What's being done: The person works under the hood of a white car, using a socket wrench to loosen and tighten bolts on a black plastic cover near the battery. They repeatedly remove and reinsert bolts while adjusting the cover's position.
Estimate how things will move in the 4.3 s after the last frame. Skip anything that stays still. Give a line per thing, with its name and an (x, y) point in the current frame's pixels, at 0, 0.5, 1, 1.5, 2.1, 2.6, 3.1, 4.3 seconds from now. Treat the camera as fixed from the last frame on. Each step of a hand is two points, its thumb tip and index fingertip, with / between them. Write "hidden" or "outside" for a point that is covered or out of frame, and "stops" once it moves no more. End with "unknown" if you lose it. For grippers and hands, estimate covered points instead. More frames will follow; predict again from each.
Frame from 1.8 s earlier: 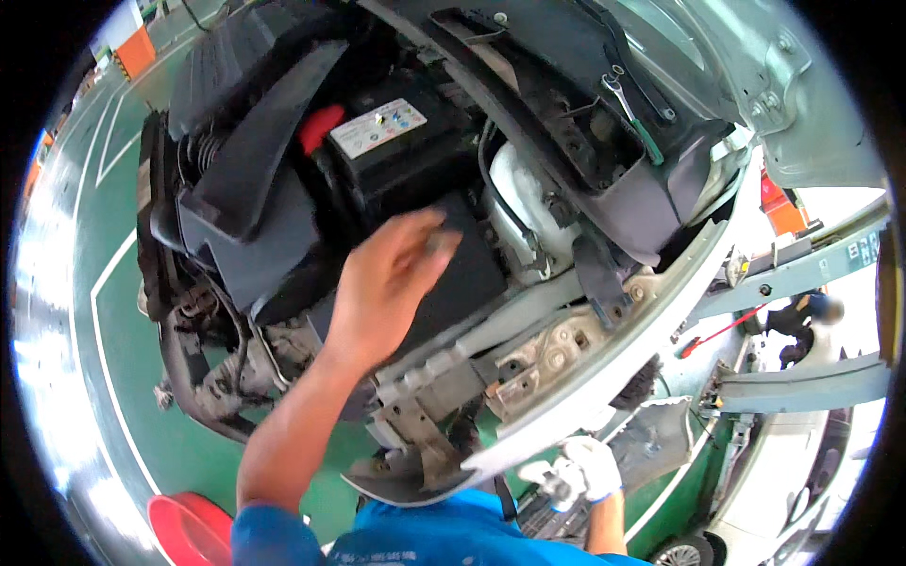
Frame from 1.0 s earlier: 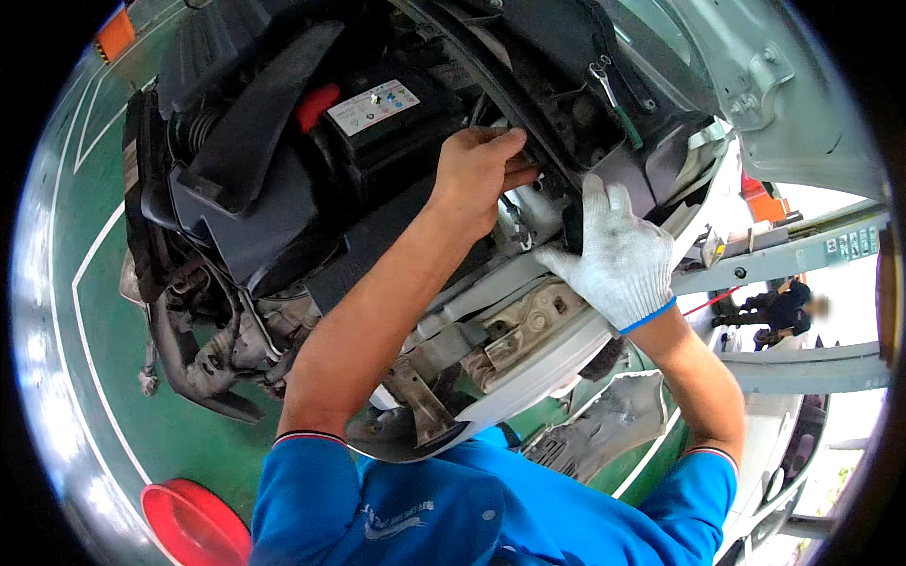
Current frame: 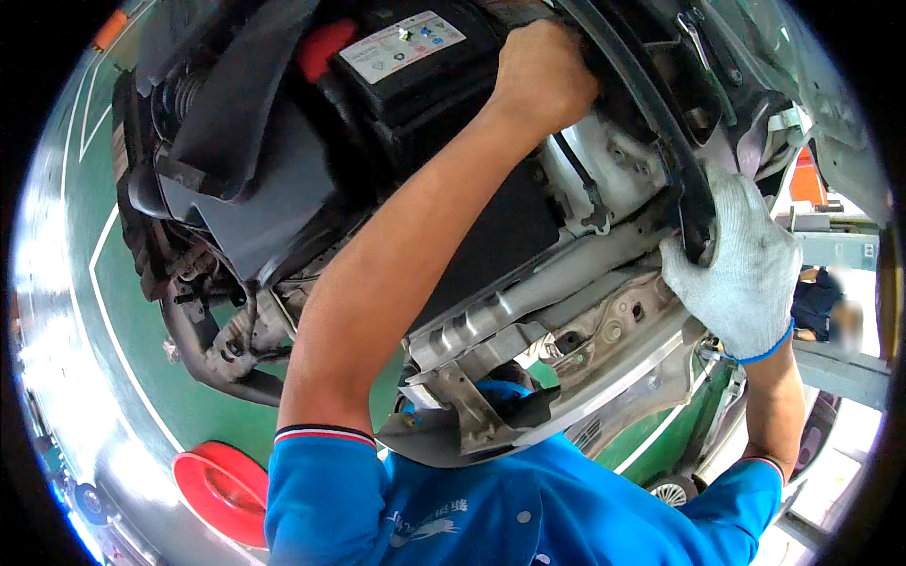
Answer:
black plastic cowl cover: (658, 59) (675, 79) (683, 91) (686, 96) (677, 75) (674, 50) (679, 22) (669, 10)
left hand: (585, 77)/(579, 67) (587, 67)/(582, 58) (602, 74)/(594, 60) (582, 67)/(576, 53) (593, 83)/(583, 74) (596, 89)/(581, 69) (585, 93)/(570, 69) (581, 94)/(567, 68)
right hand: (684, 234)/(703, 161) (682, 228)/(702, 159) (683, 224)/(701, 155) (677, 218)/(695, 152) (680, 225)/(696, 153) (676, 223)/(699, 153) (667, 229)/(695, 174) (659, 233)/(687, 162)

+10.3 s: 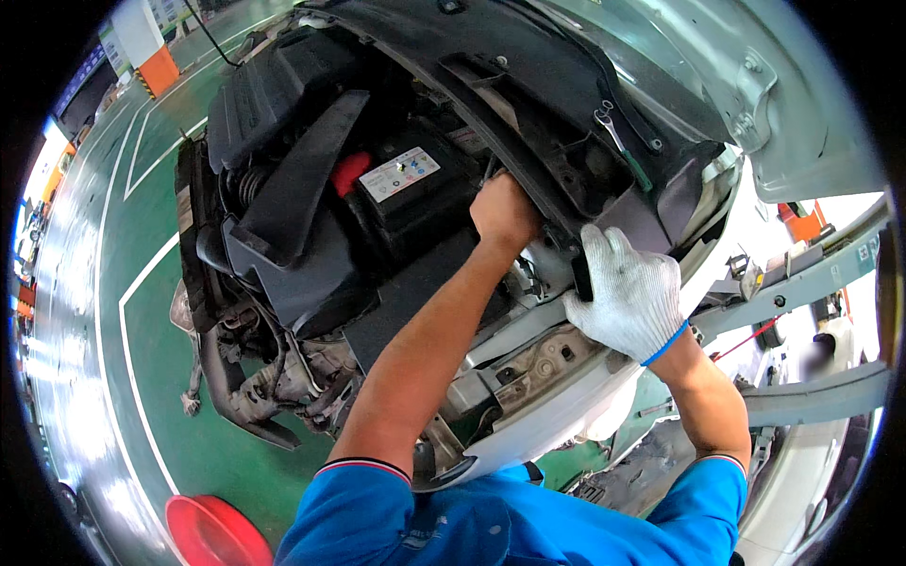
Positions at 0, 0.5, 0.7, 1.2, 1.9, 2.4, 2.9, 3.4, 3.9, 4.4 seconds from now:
white work glove with blue cuff: hidden hidden hidden hidden (487, 321) (396, 324) (414, 316) (396, 322) (459, 298) (474, 304)
left hand: (531, 196)/(521, 187) (531, 196)/(524, 189) (528, 198)/(522, 189) (473, 284)/(471, 260) (444, 400)/(442, 306) (376, 347)/(361, 297) (395, 368)/(405, 340) (364, 326)/(373, 288) (421, 298)/(448, 258) (482, 334)/(485, 290)
right hand: (580, 290)/(595, 240) (577, 290)/(592, 241) (574, 289)/(589, 239) (613, 275)/(625, 231) (575, 209)/(557, 174) (402, 399)/(405, 337) (418, 391)/(403, 377) (432, 402)/(423, 381) (434, 405)/(435, 389) (436, 408)/(436, 386)

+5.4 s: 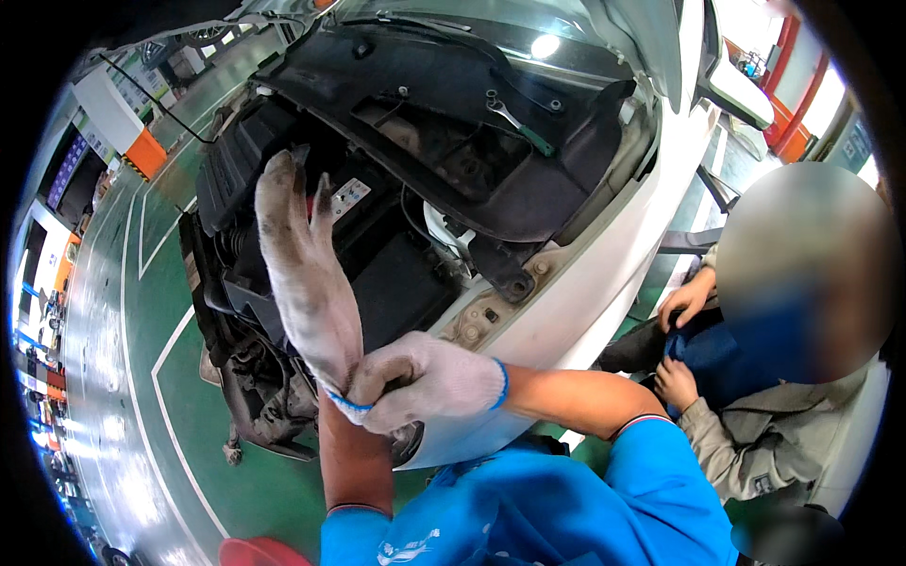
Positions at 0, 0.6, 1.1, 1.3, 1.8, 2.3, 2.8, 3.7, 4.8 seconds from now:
green-handled ratchet wrench: (521, 127) (523, 123) (488, 151) (479, 216) (462, 262) (465, 282) (460, 279) (447, 280) (458, 277)
small chrome socket: hidden hidden (442, 158) (430, 219) (414, 257) (416, 268) (414, 261) hidden hidden
left hand: (306, 263)/(264, 178) (382, 274)/(393, 257) (402, 216)/(392, 184) (443, 239)/(434, 211) (422, 270)/(399, 224) (425, 281)/(391, 223) (421, 274)/(386, 225) (419, 297)/(415, 266) (430, 297)/(429, 264)
right hand: (369, 425)/(356, 420) (502, 117)/(515, 115) (480, 153)/(486, 137) (462, 225)/(462, 201) (444, 245)/(446, 246) (430, 247)/(440, 269) (427, 249)/(438, 267) (435, 297)/(438, 275) (452, 292)/(452, 274)

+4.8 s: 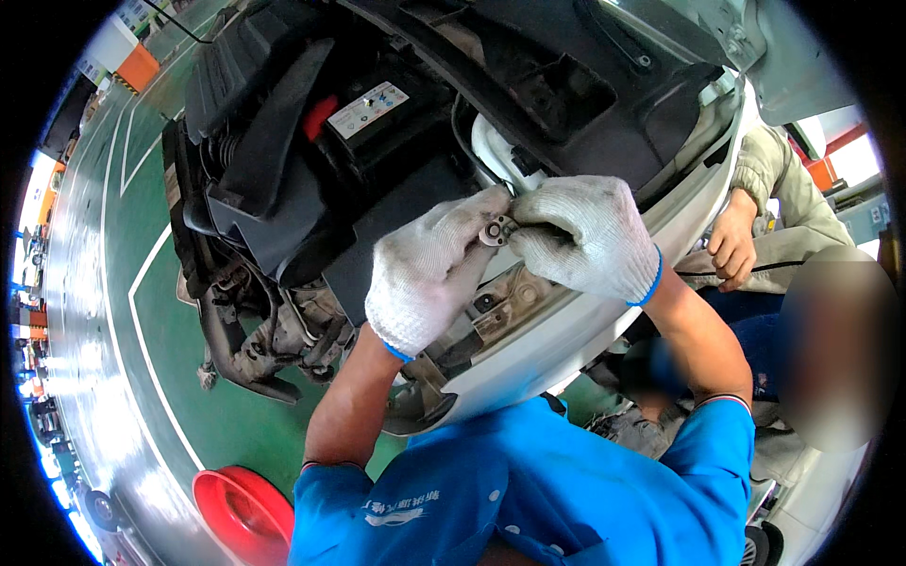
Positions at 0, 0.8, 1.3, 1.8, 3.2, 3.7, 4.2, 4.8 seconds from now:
green-handled ratchet wrench: (527, 226) (535, 163) (617, 101) (655, 110) (741, 135) hidden hidden (613, 150)
small chrome socket: hidden (463, 141) (514, 61) hidden hidden hidden hidden hidden
left hand: (492, 245)/(496, 203) (472, 161)/(475, 120) (525, 84)/(512, 47) (508, 76)/(506, 51) unknown
right hand: (520, 244)/(523, 222) (553, 219)/(548, 144) (630, 127)/(637, 100) (671, 138)/(669, 120) (744, 139)/(728, 130) unknown

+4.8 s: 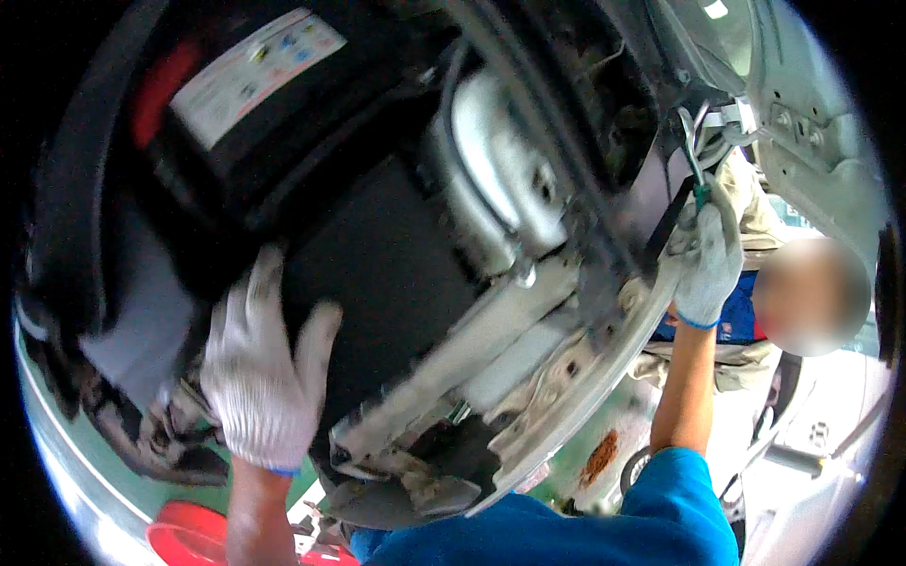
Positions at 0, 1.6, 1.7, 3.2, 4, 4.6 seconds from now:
green-handled ratchet wrench: (697, 170) (751, 272) (752, 273) (674, 268) (748, 272) (762, 261)
black plastic cowl cover: (602, 71) (602, 71) (602, 71) (647, 97) (680, 89) (692, 83)
left hand: (314, 310)/(267, 249) (280, 326)/(237, 277) (281, 325)/(238, 277) (357, 252)/(320, 213) (404, 241)/(366, 204) (477, 249)/(440, 209)
right hand: (710, 209)/(704, 180) (762, 306)/(738, 277) (761, 307)/(738, 279) (662, 280)/(645, 227) (703, 268)/(711, 242) (714, 256)/(721, 234)

